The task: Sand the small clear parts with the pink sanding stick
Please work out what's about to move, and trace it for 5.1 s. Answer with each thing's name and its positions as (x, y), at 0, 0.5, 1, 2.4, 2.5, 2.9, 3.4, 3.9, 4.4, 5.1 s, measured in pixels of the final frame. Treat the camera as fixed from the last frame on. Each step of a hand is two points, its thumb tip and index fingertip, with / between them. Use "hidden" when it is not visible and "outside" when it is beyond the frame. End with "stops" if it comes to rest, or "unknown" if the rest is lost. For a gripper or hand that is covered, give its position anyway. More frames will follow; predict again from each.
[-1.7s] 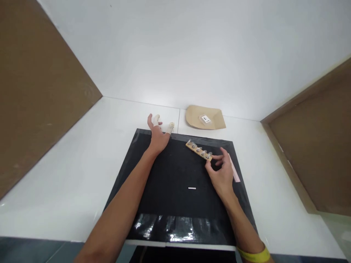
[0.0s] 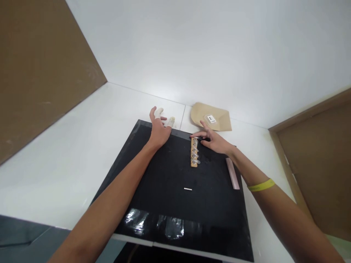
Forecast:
wooden holder strip with clear parts: (194, 152) (198, 160) (201, 168) (191, 151) stops
clear nail tip on a small metal stand: (196, 162) (193, 169) (191, 164) (182, 146) stops
left hand: (174, 119)/(164, 108) (172, 119)/(164, 109) (171, 118)/(162, 108) (169, 119)/(165, 112) (169, 119)/(165, 111) (168, 117)/(163, 111) (167, 117)/(161, 109) (170, 119)/(163, 110) stops
right hand: (202, 142)/(199, 118) (211, 152)/(213, 126) (217, 173)/(227, 149) (216, 160)/(228, 141) (219, 163)/(229, 146) (212, 167)/(222, 150) (218, 166)/(212, 162) (209, 171)/(207, 165) (216, 170)/(211, 165) (212, 173)/(206, 173)

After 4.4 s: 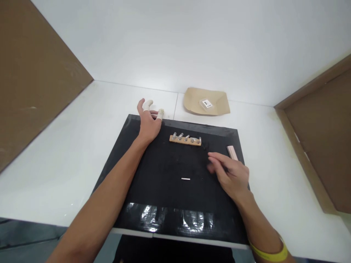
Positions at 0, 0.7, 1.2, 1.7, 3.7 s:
right hand: (213, 157)/(207, 152) (209, 160)/(202, 161) (206, 162)/(202, 163) (207, 161)/(203, 165) unknown

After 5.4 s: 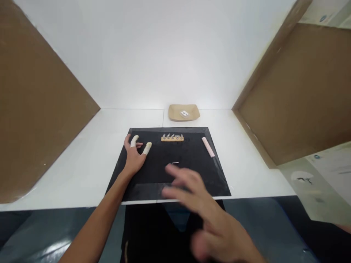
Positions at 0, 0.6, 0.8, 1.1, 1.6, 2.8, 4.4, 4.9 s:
small thin silver-white file: (175, 163) (175, 163) hidden hidden hidden (172, 149) (183, 135) (199, 130)
clear nail tip on a small metal stand: (164, 136) (164, 136) (164, 136) (164, 136) (164, 136) (167, 140) (175, 147) (183, 146)
left hand: (150, 144)/(138, 136) (153, 144)/(142, 135) (152, 144)/(142, 135) (157, 145)/(146, 136) (158, 145)/(150, 134) (166, 143)/(167, 139) (175, 148)/(176, 147) (182, 146)/(184, 145)
right hand: (169, 259)/(164, 200) (176, 166)/(174, 162) (175, 163)/(174, 163) (179, 163)/(174, 161) (174, 160)/(173, 155) (174, 153)/(173, 151) (183, 146)/(179, 147) (199, 133)/(200, 136)

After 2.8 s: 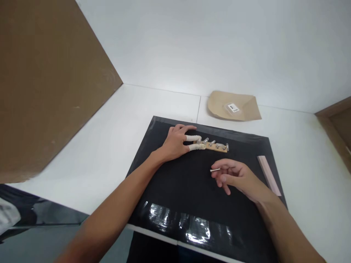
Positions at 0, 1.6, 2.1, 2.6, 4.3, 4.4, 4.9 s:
small thin silver-white file: (216, 170) (251, 158) (277, 149) (267, 170) (235, 186) (243, 188) (248, 180)
clear nail tip on a small metal stand: (201, 143) (219, 167) (231, 164) (231, 165) stops
left hand: (197, 146)/(200, 140) (217, 166)/(218, 164) (228, 164)/(229, 161) (228, 166)/(231, 163) stops
right hand: (216, 177)/(211, 168) (239, 175)/(231, 173) (272, 155)/(266, 157) (249, 184)/(253, 186) (242, 187)/(241, 192) (248, 185)/(247, 188) (245, 176)/(245, 168)

